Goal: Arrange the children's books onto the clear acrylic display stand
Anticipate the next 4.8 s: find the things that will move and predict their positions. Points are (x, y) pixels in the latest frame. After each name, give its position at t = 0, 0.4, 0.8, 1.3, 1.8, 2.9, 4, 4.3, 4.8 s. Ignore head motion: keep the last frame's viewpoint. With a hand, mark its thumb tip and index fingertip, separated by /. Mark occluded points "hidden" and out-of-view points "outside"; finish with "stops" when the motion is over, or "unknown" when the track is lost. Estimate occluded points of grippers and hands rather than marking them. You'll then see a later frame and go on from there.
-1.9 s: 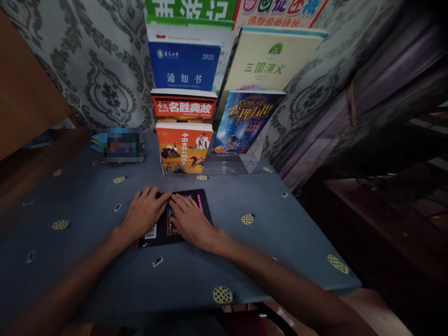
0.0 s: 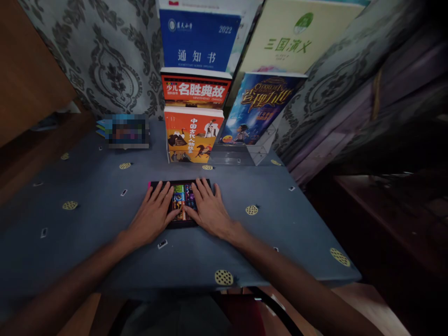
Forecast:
purple and pink children's book: (180, 203) (181, 204) (180, 203) (180, 203) (180, 204) (178, 210) (181, 208) (183, 207) (181, 212)
left hand: (178, 209)/(175, 189) (177, 208)/(175, 188) (183, 219)/(190, 201) (162, 233)/(169, 208) (157, 230)/(163, 212) (149, 212)/(143, 228) (187, 205)/(198, 200) (189, 187)/(196, 180) (187, 190)/(196, 180)
right hand: (182, 205)/(189, 184) (176, 233)/(182, 200) (191, 235)/(196, 203) (192, 234)/(196, 204) (193, 231)/(194, 205) (196, 177)/(197, 170) (155, 257)/(155, 249) (154, 256)/(154, 248) (172, 204)/(171, 211)

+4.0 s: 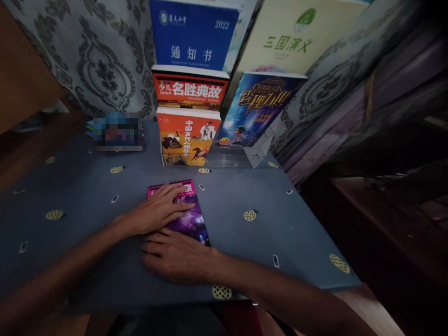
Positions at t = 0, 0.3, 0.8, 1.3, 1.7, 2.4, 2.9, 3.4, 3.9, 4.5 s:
purple and pink children's book: (176, 215) (178, 213) (176, 219) (177, 223) (176, 222) (175, 221) (177, 218) (176, 220) (176, 218) (174, 225)
left hand: (182, 211)/(194, 206) (185, 192)/(192, 184) (182, 195)/(192, 184) (184, 191)/(191, 183) (185, 205)/(189, 193) (153, 213)/(151, 190) (157, 216)/(151, 189) (156, 216)/(150, 189) (156, 216)/(159, 195) (157, 275)/(172, 253)
right hand: (147, 270)/(148, 261) (146, 270)/(147, 260) (166, 212)/(165, 220) (176, 274)/(183, 282) (174, 274)/(186, 282) (143, 222)/(140, 210) (159, 209)/(167, 184) (155, 233)/(153, 208) (185, 207)/(177, 194) (166, 222)/(165, 202)

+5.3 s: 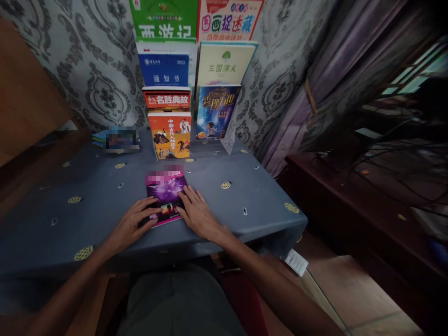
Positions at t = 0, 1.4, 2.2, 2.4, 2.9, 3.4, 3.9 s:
purple and pink children's book: (169, 194) (168, 194) (170, 194) (169, 191) (171, 183) (169, 178) (172, 176)
left hand: (155, 218)/(163, 210) (154, 210)/(156, 197) (158, 190)/(157, 181) (150, 179)/(147, 176) (157, 163)/(159, 168) (154, 155)/(159, 162) (155, 154)/(164, 161)
right hand: (177, 208)/(177, 192) (167, 205)/(167, 193) (170, 180)/(173, 171) (171, 179)/(173, 170) (178, 164)/(182, 159) (181, 155)/(176, 161) (186, 151)/(181, 155)

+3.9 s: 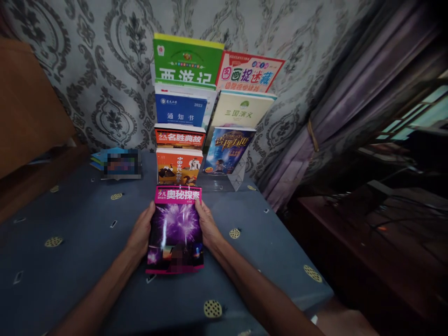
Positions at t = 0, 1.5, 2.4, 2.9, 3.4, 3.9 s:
purple and pink children's book: (176, 227) (184, 239) (183, 238) (183, 240) (188, 239) (194, 229)
left hand: (160, 199)/(168, 204) (166, 223)/(169, 216) (166, 225)/(170, 216) (167, 226)/(169, 215) (179, 225)/(181, 217) (172, 232)/(178, 222)
right hand: (195, 199)/(188, 197) (180, 213)/(173, 209) (189, 230)/(187, 214) (196, 279)/(189, 252) (205, 252)/(207, 224) (213, 234)/(208, 228)

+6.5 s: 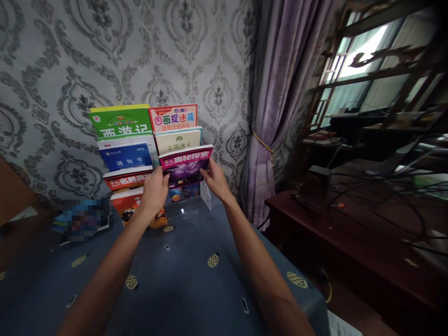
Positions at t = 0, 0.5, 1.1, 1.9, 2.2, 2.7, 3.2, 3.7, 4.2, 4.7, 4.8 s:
purple and pink children's book: (186, 169) (185, 168) (186, 175) stops
left hand: (167, 174)/(169, 173) (167, 172)/(167, 170) (168, 176)/(166, 174) (172, 185)/(166, 173) (173, 183)/(167, 172) (172, 189)/(170, 177) (172, 187)/(170, 176) (175, 189)/(171, 178) stops

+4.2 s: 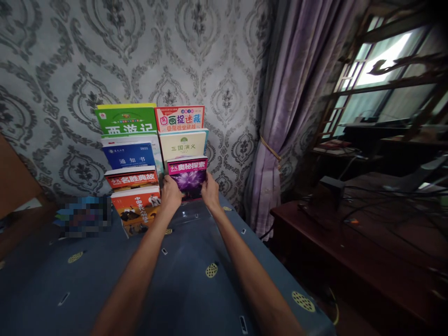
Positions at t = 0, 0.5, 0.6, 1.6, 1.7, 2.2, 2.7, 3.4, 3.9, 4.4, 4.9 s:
left hand: (176, 191)/(173, 179) (176, 192)/(172, 179) (176, 192)/(172, 179) (178, 190)/(175, 179) (178, 190)/(175, 179) (182, 189)/(177, 180) (183, 189)/(177, 181) (183, 191)/(177, 176) (184, 192)/(178, 181) (184, 195)/(179, 182) (177, 246)/(184, 235)

